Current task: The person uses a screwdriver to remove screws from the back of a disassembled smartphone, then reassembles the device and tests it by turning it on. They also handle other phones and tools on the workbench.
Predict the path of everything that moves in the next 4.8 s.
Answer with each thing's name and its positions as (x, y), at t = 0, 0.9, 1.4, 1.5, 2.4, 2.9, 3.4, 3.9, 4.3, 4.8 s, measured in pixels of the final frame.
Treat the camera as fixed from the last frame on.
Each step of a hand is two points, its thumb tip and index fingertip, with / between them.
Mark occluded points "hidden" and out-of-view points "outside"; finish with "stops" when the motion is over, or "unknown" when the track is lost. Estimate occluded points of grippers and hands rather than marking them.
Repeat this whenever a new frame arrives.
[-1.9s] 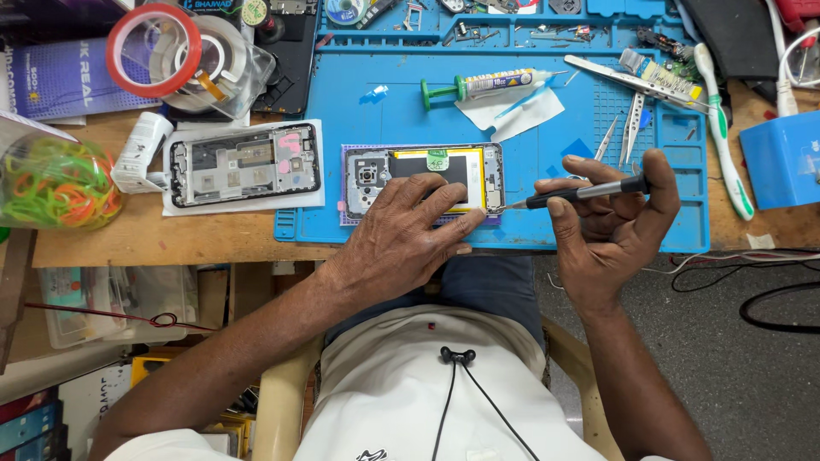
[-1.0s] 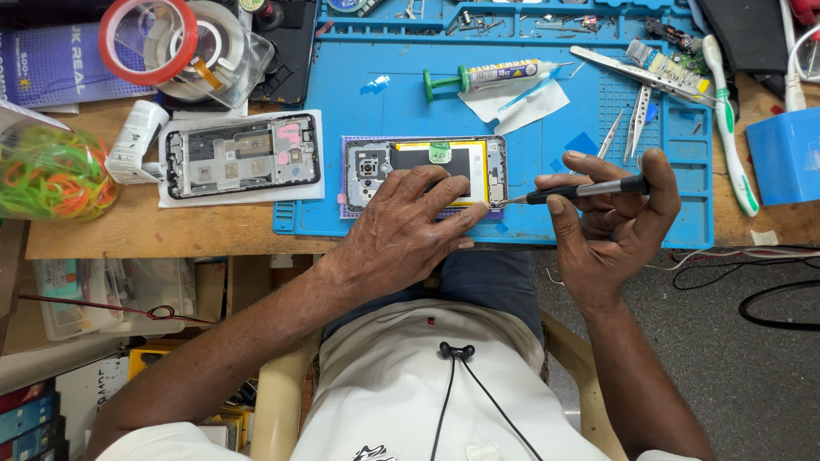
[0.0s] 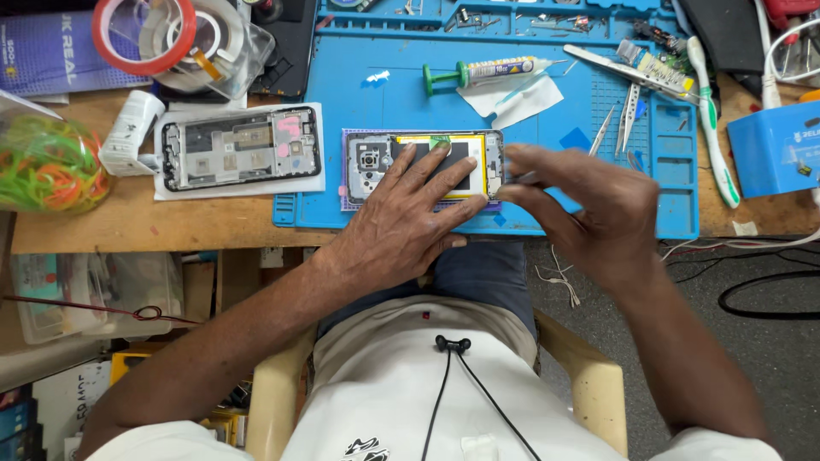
black and silver precision screwdriver: (523, 179) (528, 171) (527, 173) (522, 178) (559, 204) (581, 220) stops
backless smartphone with yellow-edged battery: (425, 166) (425, 166) (424, 166) (424, 166) (422, 161) (456, 39) (427, 44) (424, 56) (431, 23) (430, 20)
left hand: (459, 247)/(485, 199) (455, 246)/(483, 199) (458, 245)/(485, 199) (456, 243)/(484, 199) (367, 196)/(362, 135) (361, 7)/outside outside outside outside outside
right hand: (502, 188)/(515, 142) (499, 195)/(517, 136) (505, 191)/(522, 126) (502, 195)/(510, 144) (481, 207)/(464, 146) (499, 99)/(491, 83) (464, 124)/(498, 54) (458, 111)/(479, 39) (468, 75)/(504, 5) (450, 158)/(451, 91)

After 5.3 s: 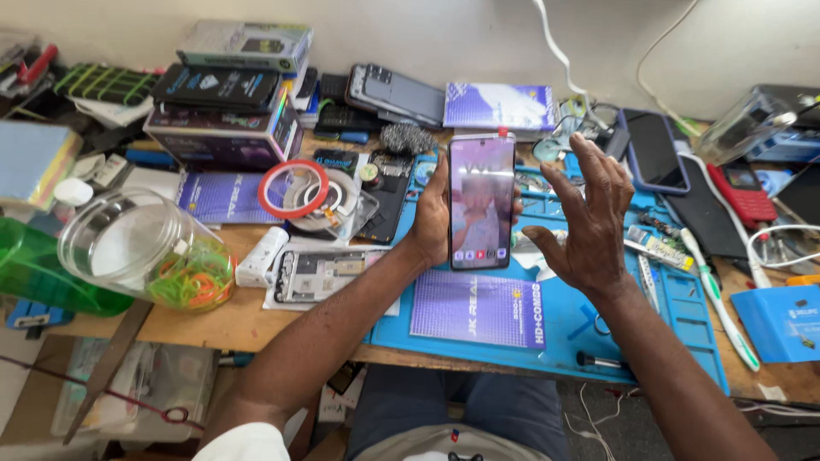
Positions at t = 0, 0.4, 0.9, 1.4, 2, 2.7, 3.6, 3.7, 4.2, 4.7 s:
backless smartphone with yellow-edged battery: (482, 202) (468, 190) (460, 192) (467, 201) (492, 226) (508, 222) (510, 271) (509, 275) (508, 279) (508, 284)
left hand: (438, 153)/(508, 169) (420, 147)/(494, 158) (407, 153)/(484, 162) (414, 153)/(495, 149) (451, 173)/(524, 189) (472, 168)/(492, 168) (463, 255)/(473, 237) (469, 256)/(478, 240) (486, 255)/(489, 242) (488, 257)/(488, 249)
right hand: (525, 229)/(546, 165) (491, 264)/(513, 203) (514, 224)/(515, 187) (521, 247)/(527, 206) (538, 170)/(535, 149) (526, 239)/(536, 207) (531, 295)/(527, 282) (522, 298)/(516, 282) (552, 252)/(542, 237) (546, 255)/(537, 241)

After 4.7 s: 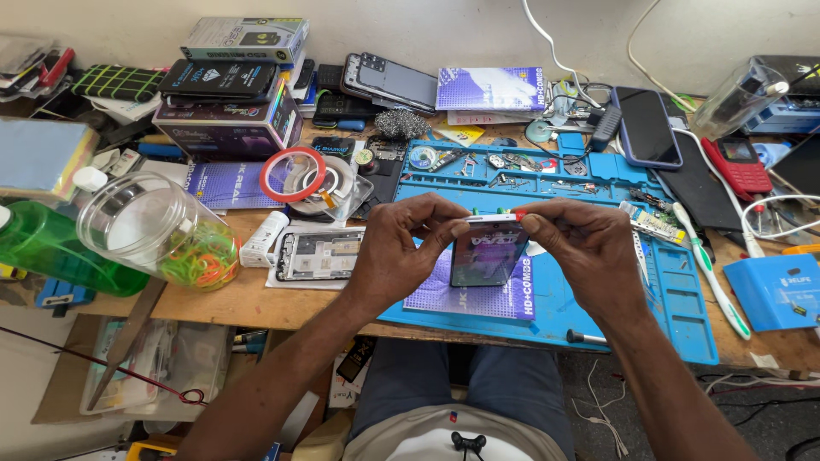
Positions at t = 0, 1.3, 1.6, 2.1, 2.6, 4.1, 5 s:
backless smartphone with yellow-edged battery: (489, 252) (476, 205) (490, 180) (477, 184) (479, 176) (509, 264) (509, 267)
left hand: (468, 225)/(469, 219) (436, 135)/(445, 146) (463, 214)/(463, 237) (460, 216)/(462, 229) (460, 219)/(463, 224) (479, 260)/(482, 239) (491, 267)/(484, 251)
right hand: (527, 224)/(519, 212) (506, 261)/(500, 254) (521, 228)/(511, 226) (514, 212)/(501, 219) (502, 224)/(495, 216) (532, 271)/(541, 243) (518, 269)/(534, 256)

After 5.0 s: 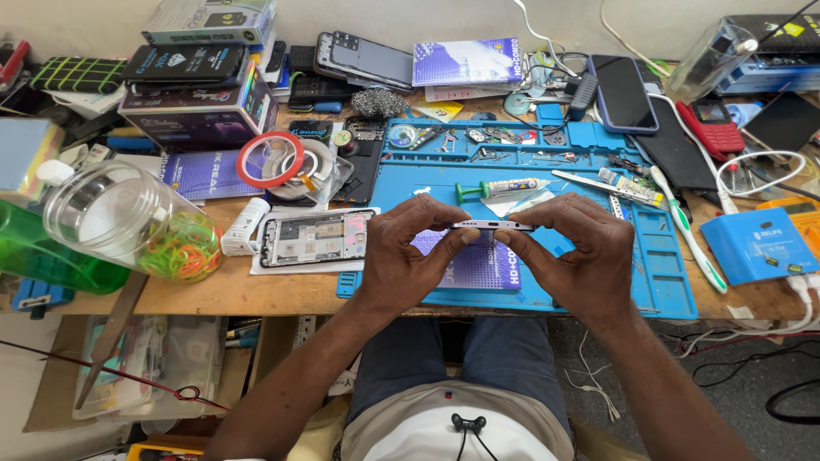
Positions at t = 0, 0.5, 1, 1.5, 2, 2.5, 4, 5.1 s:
backless smartphone with yellow-edged battery: (491, 230) (487, 227) (494, 225) (502, 210) (447, 241) stops
perforated metal tweezers: (615, 207) hidden hidden hidden hidden hidden (634, 226) (617, 218)
left hand: (473, 233)/(466, 219) (462, 229)/(467, 213) (485, 227)/(484, 211) (464, 245)/(457, 176) (440, 265)/(457, 236) (404, 303)/(403, 269) (354, 262)/(355, 247) (342, 260)/(339, 247)
right hand: (500, 234)/(515, 220) (529, 234)/(517, 211) (521, 237)/(520, 209) (546, 219)/(554, 206) (516, 181)/(508, 156) (364, 74)/(342, 57) (654, 222)/(654, 218) (635, 210)/(642, 199)

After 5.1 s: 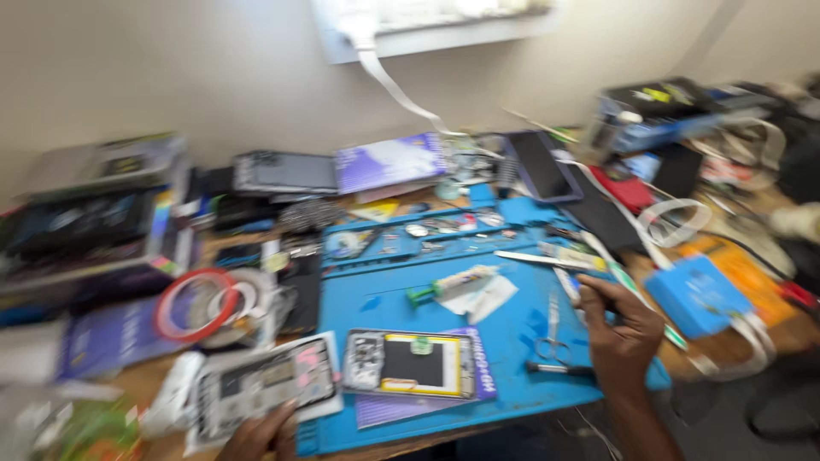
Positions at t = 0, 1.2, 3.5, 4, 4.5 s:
purple and white printed packet: (391, 163) (396, 128) (406, 140) stops
left hand: (297, 404)/(292, 391) (337, 135)/(370, 123) (260, 296)/(256, 282) (273, 359)/(267, 334) (281, 344)/(267, 338)

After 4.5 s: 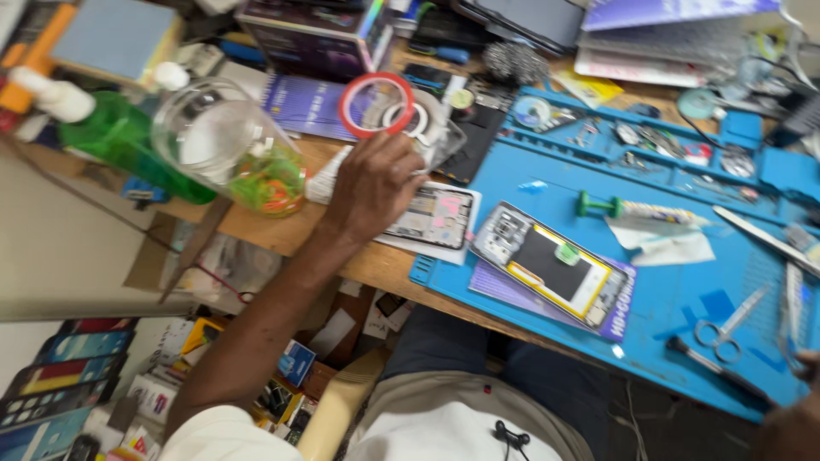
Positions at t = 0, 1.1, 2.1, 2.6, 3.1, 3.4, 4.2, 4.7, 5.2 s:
backless smartphone with yellow-edged battery: (550, 265) (554, 284) (565, 249) stops
purple and white printed packet: (679, 9) (679, 9) (679, 9) (679, 9) (679, 9) (679, 9) (679, 9) (679, 9) (623, 43)
left hand: (424, 179)/(416, 166) (415, 259)/(421, 216) unknown
right hand: (812, 352)/(813, 344) (564, 333)/(563, 252) unknown

